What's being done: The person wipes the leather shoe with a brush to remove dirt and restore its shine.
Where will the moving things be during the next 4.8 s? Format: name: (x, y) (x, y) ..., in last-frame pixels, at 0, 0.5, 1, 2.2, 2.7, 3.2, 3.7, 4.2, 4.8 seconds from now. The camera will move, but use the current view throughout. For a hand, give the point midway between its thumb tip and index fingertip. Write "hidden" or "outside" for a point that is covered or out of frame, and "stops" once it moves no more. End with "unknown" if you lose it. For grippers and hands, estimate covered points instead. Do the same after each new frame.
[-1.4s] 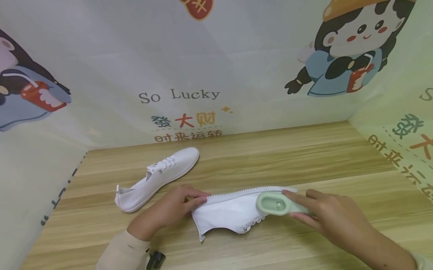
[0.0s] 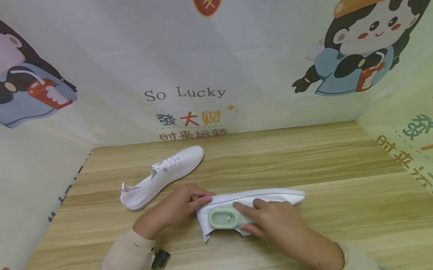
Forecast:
white leather shoe: (245, 202) (244, 202) (233, 209) (245, 210) (244, 210) (244, 209) (236, 210) (247, 201) (246, 201)
light green shoe brush: (234, 218) (241, 216) (263, 209) (308, 210) (298, 208) (289, 207) (266, 211) (239, 219) (235, 219)
right hand: (231, 211) (237, 209) (256, 205) (301, 206) (291, 203) (282, 203) (259, 206) (234, 212) (231, 211)

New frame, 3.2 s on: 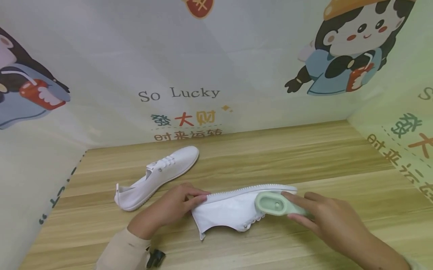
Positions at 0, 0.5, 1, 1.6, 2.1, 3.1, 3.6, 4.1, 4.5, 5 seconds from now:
white leather shoe: (238, 208) (231, 209) (241, 200) (241, 200) (236, 198) (239, 209) stops
light green shoe brush: (282, 205) (260, 209) (233, 218) (229, 218) (251, 210) (291, 206) (304, 204) (290, 205) (283, 206) (275, 208)
right hand: (275, 201) (253, 204) (229, 211) (225, 210) (245, 204) (284, 201) (295, 200) (283, 201) (276, 202) (268, 202)

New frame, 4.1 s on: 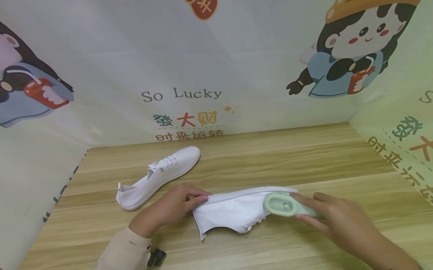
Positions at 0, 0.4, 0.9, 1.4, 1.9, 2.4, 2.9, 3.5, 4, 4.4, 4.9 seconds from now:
white leather shoe: (239, 209) (240, 209) (239, 209) (233, 210) (240, 198) (242, 201) (240, 200) (227, 210) (235, 210) (235, 210) (233, 221)
light green shoe brush: (291, 206) (284, 207) (276, 209) (264, 210) (244, 211) (231, 220) (239, 216) (256, 208) (268, 203) (267, 202) (249, 207)
right hand: (284, 202) (277, 203) (269, 203) (257, 204) (238, 206) (226, 212) (235, 209) (251, 202) (261, 197) (261, 197) (245, 200)

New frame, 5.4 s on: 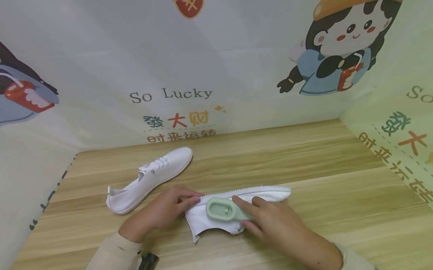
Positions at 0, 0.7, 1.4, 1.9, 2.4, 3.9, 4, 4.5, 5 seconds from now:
white leather shoe: (237, 195) (224, 215) (226, 211) (226, 210) (226, 200) (224, 179) (223, 179) stops
light green shoe brush: (231, 211) (247, 204) (255, 202) (254, 201) (265, 181) (282, 160) (285, 160) (292, 168) (297, 173)
left hand: (198, 194) (198, 194) (199, 194) (202, 197) (194, 194) (185, 177) (184, 177) (181, 181) (181, 182)
right hand: (230, 205) (245, 200) (253, 200) (253, 199) (262, 181) (278, 166) (280, 165) (288, 169) (291, 173)

